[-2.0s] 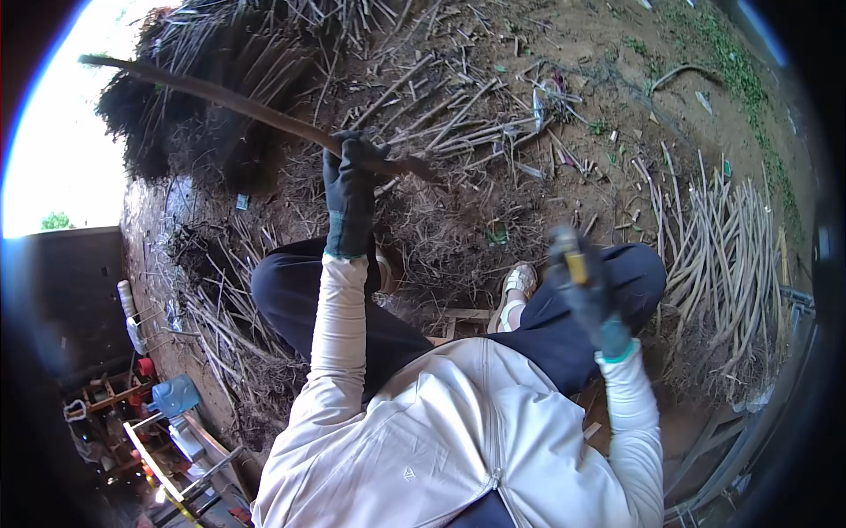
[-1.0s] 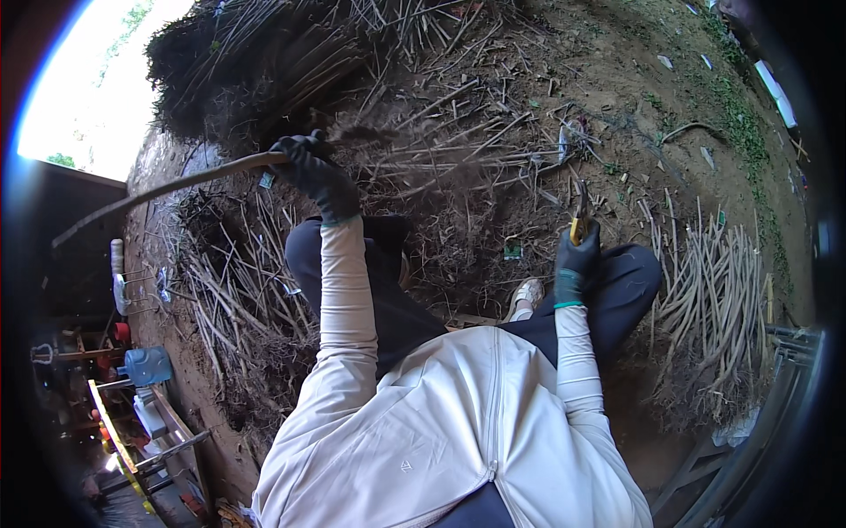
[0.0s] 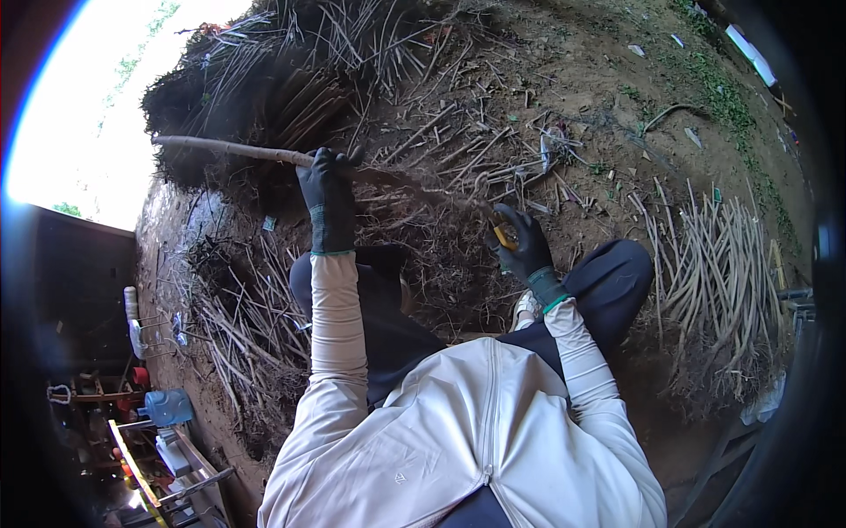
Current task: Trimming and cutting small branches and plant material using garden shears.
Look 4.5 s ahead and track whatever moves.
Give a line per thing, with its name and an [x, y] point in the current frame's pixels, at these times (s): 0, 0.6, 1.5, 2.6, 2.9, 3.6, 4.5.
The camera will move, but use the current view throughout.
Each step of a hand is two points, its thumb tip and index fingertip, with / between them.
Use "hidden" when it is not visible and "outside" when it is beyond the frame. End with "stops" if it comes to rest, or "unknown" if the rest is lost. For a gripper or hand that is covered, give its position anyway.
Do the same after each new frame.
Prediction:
yellow-handled garden shears: [501, 230] [490, 283] [497, 262] [476, 300] [487, 303] [641, 268] [676, 281]
thick bare-root sapling: [297, 158] [337, 152] [272, 168] [356, 148] [370, 141] [538, 209] [527, 205]
left hand: [323, 149]/[322, 154] [363, 151]/[356, 155] [281, 162]/[297, 164] [399, 172]/[398, 187] [408, 174]/[413, 180] [484, 258]/[486, 240] [420, 202]/[421, 191]
right hand: [492, 242]/[502, 210] [479, 287]/[485, 268] [495, 264]/[502, 243] [465, 316]/[476, 297] [478, 319]/[485, 309] [612, 272]/[639, 243] [656, 283]/[691, 251]

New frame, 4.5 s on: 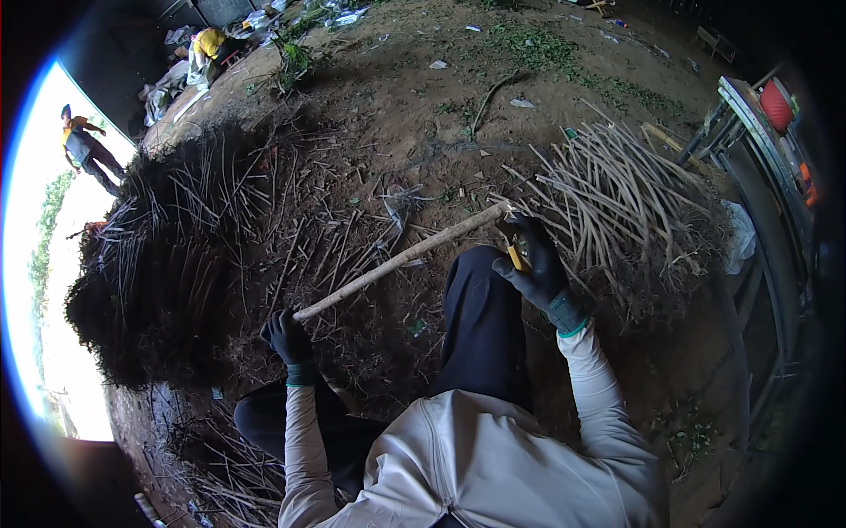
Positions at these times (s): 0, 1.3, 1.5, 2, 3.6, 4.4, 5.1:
yellow-handled garden shears: [513, 251] [326, 378] [323, 381] [326, 389] [398, 261] [384, 321] [378, 314]
thick bare-root sapling: [377, 273] [269, 341] [269, 342] [279, 344] [324, 337] [294, 381] [285, 383]
left hand: [296, 319]/[291, 311] [281, 401]/[284, 365] [288, 403]/[277, 362] [288, 402]/[288, 360] [278, 430]/[281, 427] [341, 321]/[329, 330] [336, 318]/[324, 314]
right hand: [493, 267]/[512, 217] [326, 396]/[316, 351] [322, 397]/[312, 353] [317, 405]/[320, 397] [387, 280]/[380, 252] [390, 343]/[382, 311] [379, 336]/[373, 300]

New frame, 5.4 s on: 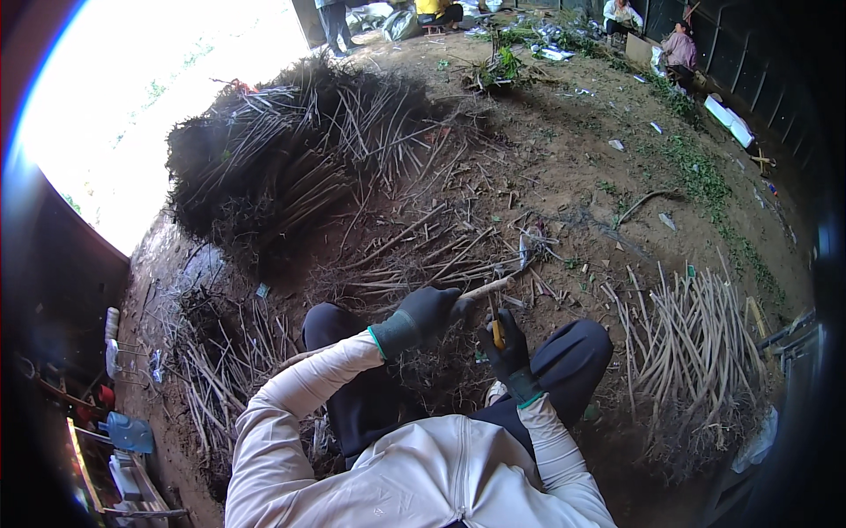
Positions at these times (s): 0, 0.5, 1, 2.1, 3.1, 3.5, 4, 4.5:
yellow-handled garden shears: [496, 325] [491, 307] [492, 312] [525, 297] [672, 346] [625, 329] [605, 325] [603, 324]
thick bare-root sapling: [383, 326] [374, 331] [367, 323] [461, 257] hidden hidden hidden hidden
tangled clump of fine roots: hidden hidden hidden hidden hidden hidden [334, 271] [445, 291]
left hand: [465, 307]/[455, 304] [463, 293]/[451, 292] [461, 294]/[447, 291] [378, 278]/[420, 268] [546, 383]/[555, 400] [414, 351]/[406, 385] [377, 250]/[378, 244] [456, 332]/[456, 323]
right hand: [483, 337]/[491, 320] [482, 309]/[492, 300] [484, 313]/[488, 312] [529, 293]/[545, 277] [676, 347]/[689, 333] [625, 338]/[637, 314] [599, 326]/[612, 309] [600, 323]/[608, 303]

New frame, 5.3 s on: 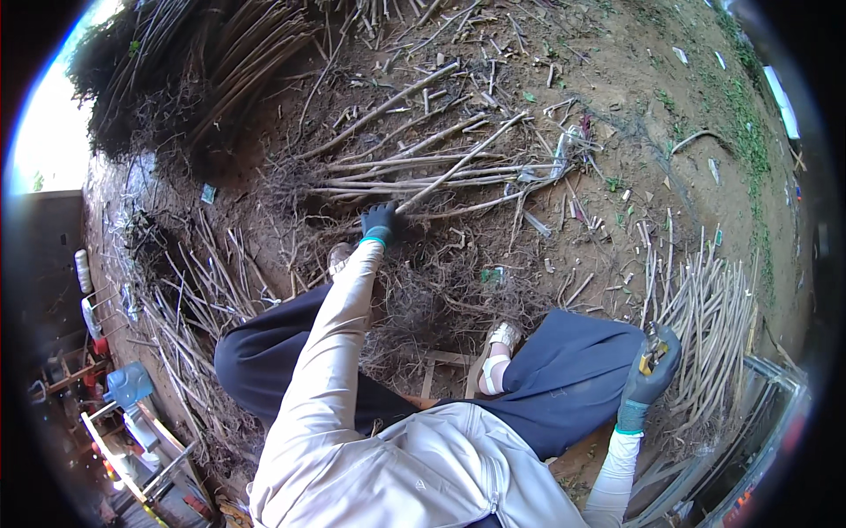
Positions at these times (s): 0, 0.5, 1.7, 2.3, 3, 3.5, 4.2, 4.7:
yellow-handled garden shears: [650, 352] [648, 350] [561, 220] [654, 251] [526, 244] [562, 267] [534, 347] [514, 356]
curved sapling with branching roots: [430, 189] [405, 194] [402, 208] [313, 199] [329, 188] [351, 201] [303, 208] [312, 213]
slender sapling with hooked tip: [456, 211] [428, 214] [446, 122] [329, 131] [312, 127] [406, 113] [268, 184] [276, 189]
left hand: [391, 215]/[394, 206] [375, 220]/[382, 198] [453, 244]/[484, 223] [334, 193]/[372, 182] [327, 165]/[358, 130] [348, 177]/[376, 133] [243, 154]/[256, 169] [238, 154]/[252, 172]
right hand: [651, 345]/[668, 332] [645, 347]/[667, 333] [514, 250]/[520, 235] [620, 249]/[620, 253] [493, 269]/[508, 236] [536, 286]/[553, 253] [525, 354]/[543, 328] [497, 365]/[510, 340]

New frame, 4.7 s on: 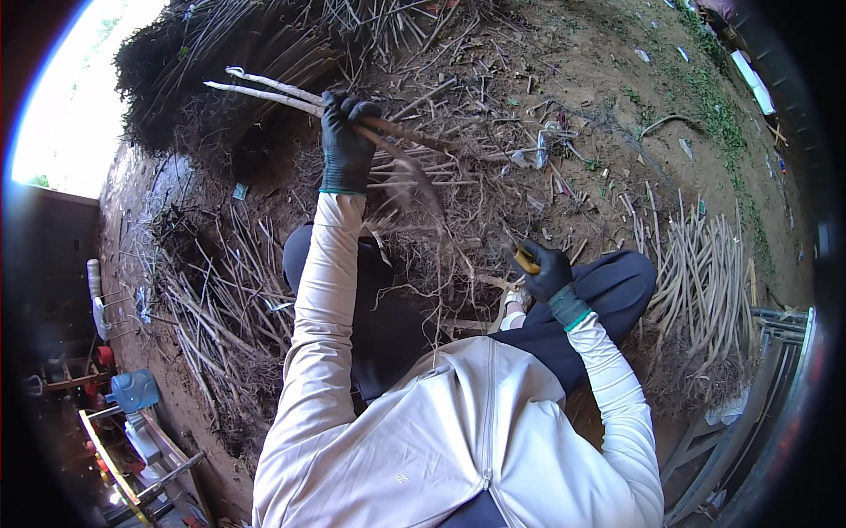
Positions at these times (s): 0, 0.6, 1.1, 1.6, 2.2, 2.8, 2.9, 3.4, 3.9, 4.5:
yellow-handled garden shears: [524, 256] [522, 252] [492, 243] [527, 266] [484, 229] [526, 182] [522, 183] [515, 210] [497, 236] [505, 227]
curved sapling with branching roots: [370, 136] [362, 134] [356, 140] [342, 123] [428, 145] [464, 135] [462, 149] [448, 162] [438, 173] [432, 172]
slender sapling with hooked tip: [350, 115] [334, 117] [313, 138] [309, 109] [425, 108] [445, 125] [447, 120] [439, 122] [427, 139] [423, 130]
left hand: [326, 93]/[335, 104] [302, 99]/[315, 108] [299, 120]/[314, 129] [323, 97]/[325, 107] [445, 143]/[452, 140] [460, 132]/[465, 130] [463, 134]/[467, 126] [449, 129]/[458, 126] [414, 118]/[431, 130] [413, 122]/[434, 132]
right hand: [512, 266]/[518, 244] [507, 258]/[516, 245] [478, 236]/[495, 228] [515, 264]/[517, 268] [473, 234]/[489, 222] [500, 203]/[491, 193] [498, 204]/[492, 194] [501, 217]/[515, 196] [500, 243]/[505, 211] [489, 229]/[504, 207]

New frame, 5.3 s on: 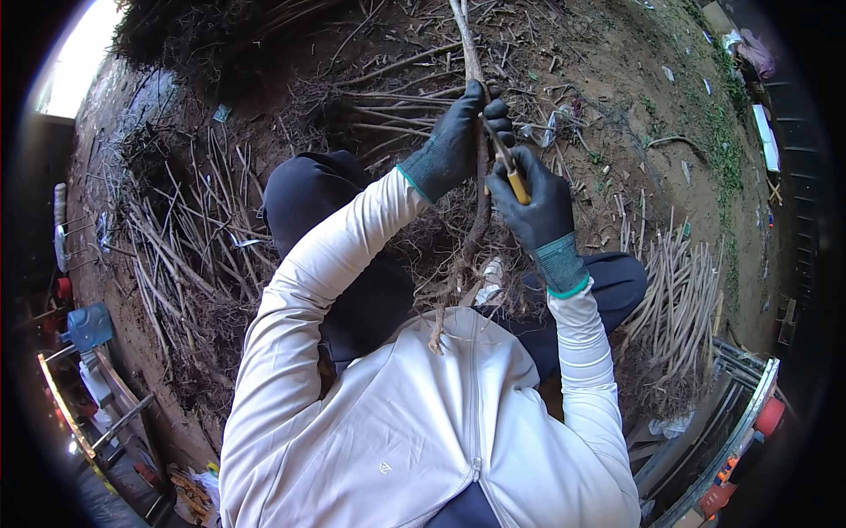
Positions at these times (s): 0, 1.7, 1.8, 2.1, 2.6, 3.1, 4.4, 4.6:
yellow-handled garden shears: [512, 176] [559, 166] [560, 166] [539, 190] [629, 219] [643, 217] [633, 278] [678, 301]
curved sapling with branching roots: [481, 139] [154, 289] [151, 280] hidden hidden hidden hidden hidden
slender sapling with hooked tip: [478, 82] [529, 109] [532, 108] [508, 85] [507, 67] [572, 145] [650, 211] [699, 257]
left hand: [475, 80]/[494, 98] [180, 291]/[168, 285] [179, 271]/[168, 264] [446, 135]/[457, 101] [509, 133]/[512, 137] [532, 211]/[526, 211] [579, 100]/[599, 136] [668, 197]/[676, 192]
right hand: [495, 182]/[507, 164] [524, 177]/[539, 170] [525, 177]/[540, 170] [506, 198]/[523, 195] [611, 209]/[625, 198] [634, 225]/[646, 207] [645, 264]/[668, 248] [691, 316]/[694, 308]

